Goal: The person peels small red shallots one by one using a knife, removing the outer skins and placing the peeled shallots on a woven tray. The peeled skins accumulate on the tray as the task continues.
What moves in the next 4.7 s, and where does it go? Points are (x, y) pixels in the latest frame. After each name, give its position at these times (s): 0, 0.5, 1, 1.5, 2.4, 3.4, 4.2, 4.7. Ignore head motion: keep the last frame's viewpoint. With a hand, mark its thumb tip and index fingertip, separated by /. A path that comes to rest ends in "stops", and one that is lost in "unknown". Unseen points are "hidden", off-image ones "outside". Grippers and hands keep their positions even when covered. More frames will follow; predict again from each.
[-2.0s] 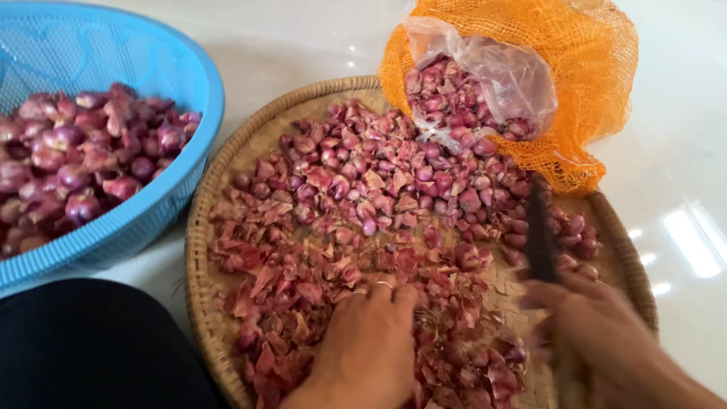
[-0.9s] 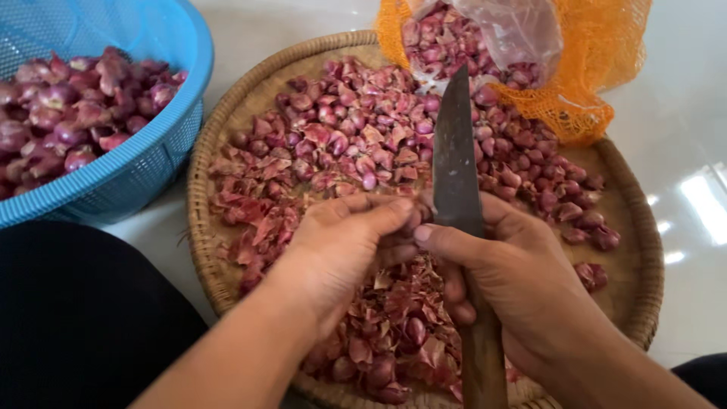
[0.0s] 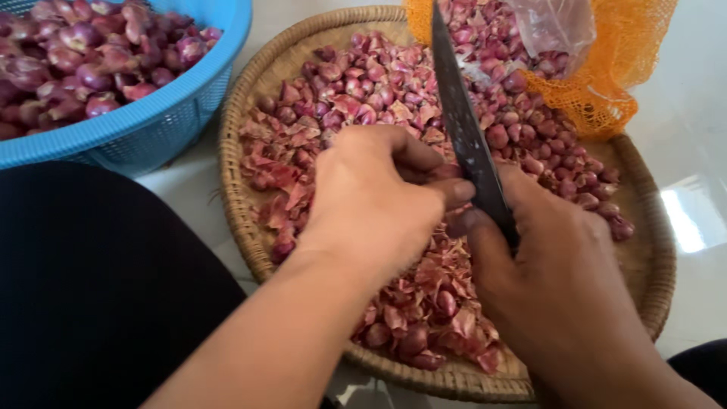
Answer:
knife with wooden handle: (505, 227) (477, 225) (534, 231) (564, 225) (559, 231) (579, 222) (544, 235) (453, 234)
small red shallot: (450, 178) (444, 185) (465, 173) (497, 184) (514, 183) (514, 167) hidden hidden
left hand: (458, 189)/(436, 182) (452, 190)/(424, 190) (462, 178)/(467, 154) (502, 197)/(489, 164) (508, 205)/(517, 164) (506, 184)/(501, 146) (355, 132)/(359, 143) (364, 176)/(365, 177)
right hand: (472, 215)/(467, 199) (459, 225)/(476, 213) (502, 205)/(491, 227) (519, 190)/(518, 206) (535, 196)/(526, 201) (541, 180)/(551, 182) (497, 228)/(510, 226) (411, 222)/(423, 218)

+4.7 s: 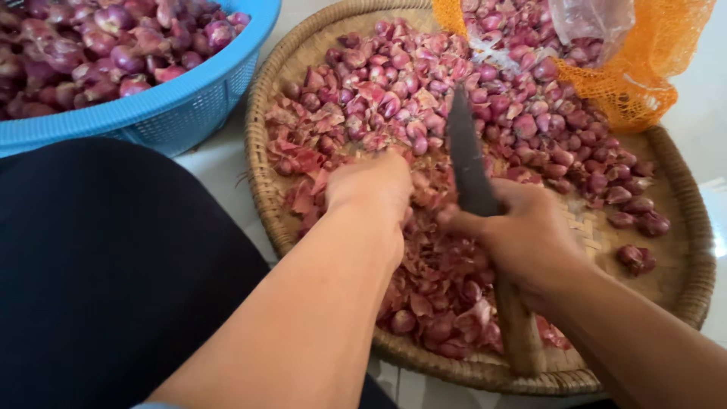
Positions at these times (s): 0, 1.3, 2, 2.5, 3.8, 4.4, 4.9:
knife with wooden handle: (490, 227) (570, 193) (564, 228) (611, 225) (615, 202) (606, 201) (632, 211)
small purple-red shallot: hidden (497, 142) (520, 174) (532, 164) (547, 164) stops
left hand: (399, 169)/(398, 171) (524, 150)/(504, 134) (538, 193)/(525, 173) (518, 131)/(528, 143) (542, 138)/(526, 169) (548, 140)/(541, 167) (522, 146)/(533, 149)
right hand: (446, 215)/(458, 212) (555, 168)/(531, 174) (514, 204)/(517, 192) (557, 203)/(560, 209) (565, 187)/(563, 179) (567, 192)/(584, 170) (582, 198)/(577, 195)

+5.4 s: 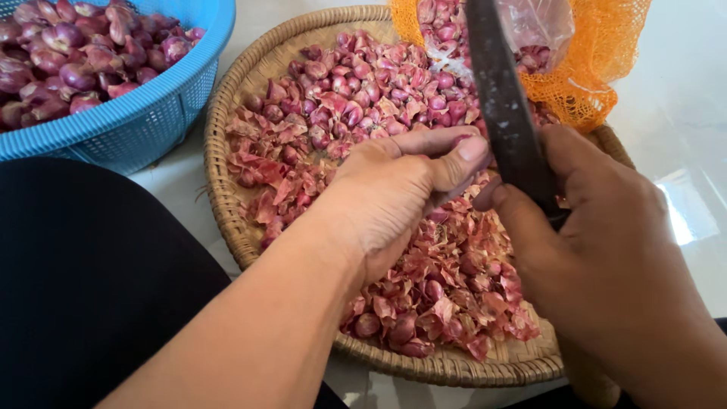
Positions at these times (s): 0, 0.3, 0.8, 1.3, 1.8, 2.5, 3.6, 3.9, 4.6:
knife with wooden handle: (540, 199) (520, 184) (540, 188) (510, 190) (510, 226) (317, 143) (480, 219) (507, 187) (516, 207)
small purple-red shallot: (475, 150) (485, 168) (458, 130) (476, 175) (420, 180) hidden hidden hidden hidden
small red shallot: hidden hidden hidden hidden hidden hidden (423, 169) (447, 148) (453, 119)
left hand: (478, 151)/(482, 142) (488, 157)/(485, 153) (439, 106)/(453, 121) (477, 142)/(476, 170) (423, 129)/(432, 144) outside (413, 147)/(428, 173) (453, 148)/(462, 146) (458, 143)/(454, 106)
right hand: (499, 188)/(502, 160) (503, 193)/(528, 163) (500, 174)/(494, 175) (491, 198)/(508, 174) (480, 191)/(472, 205) (283, 111)/(271, 124) (462, 209)/(451, 209) (483, 180)/(468, 185) (485, 193)/(473, 190)

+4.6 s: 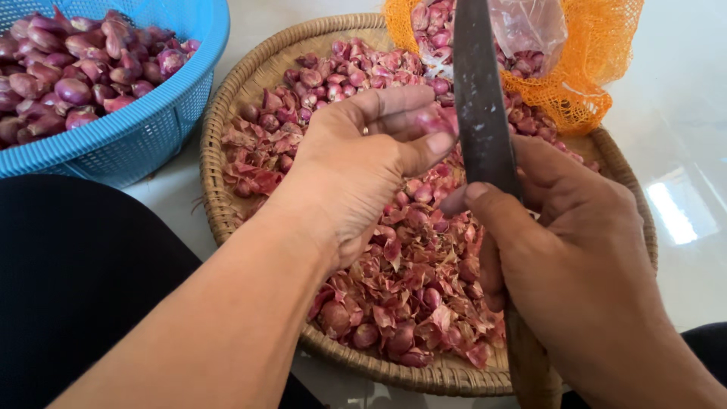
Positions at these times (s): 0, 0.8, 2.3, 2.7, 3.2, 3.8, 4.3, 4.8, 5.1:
knife with wooden handle: (501, 204) (510, 206) (438, 207) (452, 212) (487, 185) (461, 193) (474, 203) (432, 212) (452, 222)
small red shallot: hidden hidden hidden (379, 166) (428, 142) (432, 166) (403, 180) (366, 185) (374, 178)
left hand: (443, 144)/(438, 108) (455, 141)/(453, 124) (339, 171)/(327, 146) (378, 148)/(382, 141) (426, 142)/(425, 133) (435, 166)/(430, 157) (405, 163)/(408, 154) (365, 142)/(384, 133) (372, 143)/(376, 156)
right hand: (471, 193)/(460, 190) (481, 191)/(464, 185) (425, 203)/(425, 191) (425, 201)/(427, 199) (464, 176)/(445, 196) (443, 182)/(455, 174) (454, 189)/(455, 206) (403, 208)/(422, 203) (422, 202)/(421, 215)

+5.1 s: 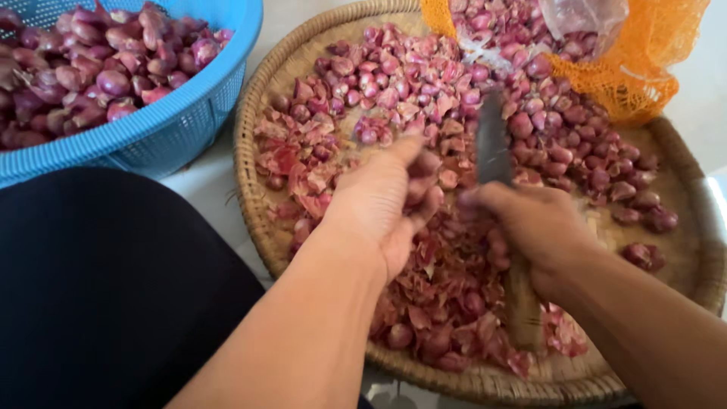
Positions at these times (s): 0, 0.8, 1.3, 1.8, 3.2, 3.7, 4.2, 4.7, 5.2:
knife with wooden handle: (503, 216) (555, 213) (504, 216) (527, 214) (534, 189) (554, 215) (559, 198) (566, 205) (574, 193)
small pinkish-red shallot: hidden hidden hidden (486, 172) (503, 174) (523, 162) (500, 167) (511, 154) (496, 154)
left hand: (419, 133)/(423, 147) (425, 141)/(433, 152) (441, 172)/(430, 184) (484, 170)/(475, 168) (494, 174)/(488, 176) (508, 170)/(502, 153) (495, 154)/(487, 160) (494, 141)/(502, 151) (484, 145)/(480, 147)
right hand: (469, 195)/(468, 208) (512, 189)/(513, 187) (462, 206)/(469, 214) (486, 189)/(490, 205) (506, 189)/(515, 181) (519, 174)/(516, 179) (517, 179)/(526, 198) (535, 160)/(535, 160) (536, 169)/(545, 184)

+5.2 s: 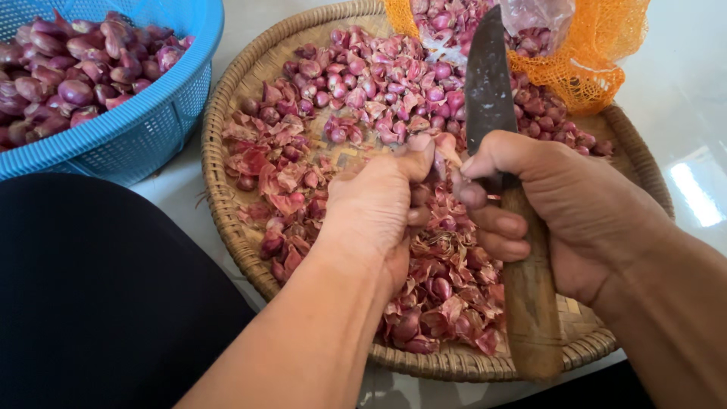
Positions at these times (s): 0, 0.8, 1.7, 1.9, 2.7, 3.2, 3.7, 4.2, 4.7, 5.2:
knife with wooden handle: (508, 187) (496, 209) (495, 200) (482, 203) (402, 196) (172, 80) (382, 218) (452, 211) (483, 176) (493, 232)
small pinkish-red shallot: (438, 153) (437, 187) (436, 166) (441, 170) hidden hidden hidden hidden hidden hidden
round red shallot: hidden hidden hidden hidden hidden hidden hidden (395, 132) (420, 130) (404, 128)
left hand: (428, 146)/(426, 148) (425, 182)/(424, 175) (434, 170)/(434, 161) (433, 174)/(429, 169) (313, 130)/(333, 156) (87, 8)/(76, 46) (290, 150)/(247, 108) (394, 154)/(387, 126) (415, 138)/(421, 123) (399, 127)/(415, 108)
right hand: (473, 167)/(483, 181) (449, 195)/(456, 189) (468, 192)/(465, 187) (457, 194)/(465, 183) (364, 169)/(369, 177) outside (406, 174)/(399, 173) (422, 191)/(417, 193) (439, 142)/(444, 164) (447, 199)/(446, 203)

